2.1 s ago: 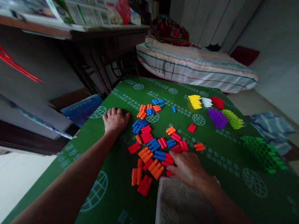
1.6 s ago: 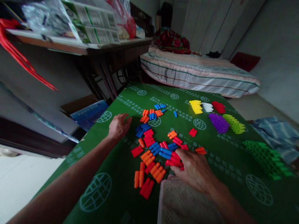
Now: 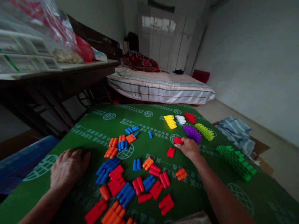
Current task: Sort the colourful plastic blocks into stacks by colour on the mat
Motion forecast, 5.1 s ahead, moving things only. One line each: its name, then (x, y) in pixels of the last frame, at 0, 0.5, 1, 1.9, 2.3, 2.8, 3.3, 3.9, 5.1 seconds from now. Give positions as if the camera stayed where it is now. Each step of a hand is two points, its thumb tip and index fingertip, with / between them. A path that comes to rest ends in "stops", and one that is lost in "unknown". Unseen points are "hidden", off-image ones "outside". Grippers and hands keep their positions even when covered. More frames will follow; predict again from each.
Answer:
red plastic block: (171, 152) (171, 152) (171, 152) (171, 152) (171, 152) (171, 152) (171, 152) (172, 151) (182, 141)
right hand: (176, 144)/(181, 144) (176, 142)/(180, 140) (179, 139)/(181, 138) (180, 139)/(177, 133) (181, 139)/(177, 134) (181, 139)/(178, 133) (181, 139)/(179, 133) (169, 154)/(173, 153) (185, 144)/(181, 139)

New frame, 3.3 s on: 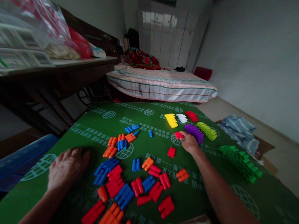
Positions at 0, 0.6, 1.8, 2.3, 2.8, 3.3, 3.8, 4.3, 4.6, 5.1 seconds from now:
red plastic block: (171, 152) (172, 151) (183, 140) stops
red plastic block: (155, 171) (155, 171) (155, 171) (155, 171) (152, 169) (182, 152) (186, 148) (186, 145) (186, 144) (187, 147)
right hand: (182, 138)/(180, 132) (169, 154)/(174, 153) (186, 143)/(182, 139) (186, 144)/(183, 139) (152, 172)/(151, 173) (182, 149)/(184, 152) (183, 149)/(187, 151) (185, 147)/(188, 148) (186, 147)/(189, 147) (168, 188)/(166, 185)

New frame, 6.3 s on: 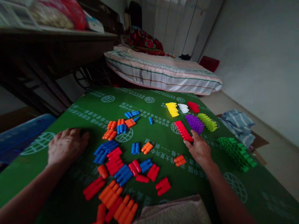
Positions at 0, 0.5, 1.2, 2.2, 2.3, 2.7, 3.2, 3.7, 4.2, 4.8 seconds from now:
wide red plastic block: (114, 165) (114, 165) (114, 165) (114, 165) (114, 165) (141, 158) (169, 149) (191, 154) stops
single orange peg block: (121, 207) (121, 207) (121, 207) (142, 177) (142, 176) (141, 173) stops
left hand: (89, 132)/(81, 132) (90, 133)/(82, 133) (90, 137)/(85, 135) (89, 138)/(84, 136) (88, 138)/(84, 136) (87, 135)/(82, 133) (87, 133)/(81, 133) stops
right hand: (187, 140)/(192, 131) (163, 169)/(159, 162) outside (131, 209)/(129, 200) (121, 204)/(123, 196) (108, 176)/(111, 167) (173, 155)/(165, 146) (200, 158)/(189, 148) (196, 160)/(188, 150) (193, 158)/(189, 153)

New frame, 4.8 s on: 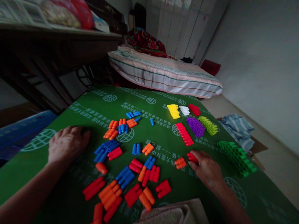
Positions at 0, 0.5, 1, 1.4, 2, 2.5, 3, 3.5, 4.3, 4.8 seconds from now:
single red peg block: (146, 178) (146, 178) (146, 178) (154, 170) (164, 158) (166, 155) (168, 153) (167, 149) (179, 125) (180, 125)
right hand: (193, 161)/(190, 155) (171, 171)/(166, 165) (154, 185)/(149, 186) (145, 218)/(143, 183) (163, 153)/(163, 155) (166, 154)/(165, 155) (169, 157)/(166, 147) (169, 156)/(168, 145) (177, 126)/(183, 125) (177, 125)/(184, 126)

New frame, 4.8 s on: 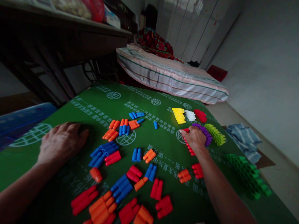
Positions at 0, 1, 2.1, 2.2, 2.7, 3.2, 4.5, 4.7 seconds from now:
red plastic block: (157, 189) (157, 189) (157, 189) (157, 189) (159, 190) (171, 166) (188, 134) (188, 133)
right hand: (182, 130)/(189, 132) (190, 138)/(191, 138) (199, 170)/(200, 165) (200, 170)/(202, 166) (153, 196)/(157, 188) (177, 169)/(168, 160) (187, 135)/(192, 124) (186, 135)/(192, 124)

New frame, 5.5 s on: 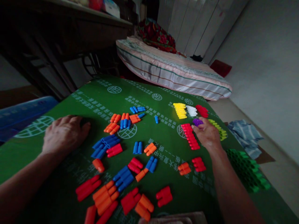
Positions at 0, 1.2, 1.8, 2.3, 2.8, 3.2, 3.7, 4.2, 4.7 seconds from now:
red plastic block: (164, 196) (166, 193) (192, 135) (191, 134) (192, 138) stops
red plastic block: (131, 200) (131, 200) (131, 200) (131, 200) (131, 200) (131, 200) (130, 205) (128, 209) outside
right hand: (194, 126)/(198, 119) (168, 199)/(164, 191) (191, 136)/(195, 125) (189, 135)/(195, 123) (194, 132)/(200, 123) (183, 159)/(183, 152) (134, 213)/(128, 198) (136, 214)/(126, 208) outside

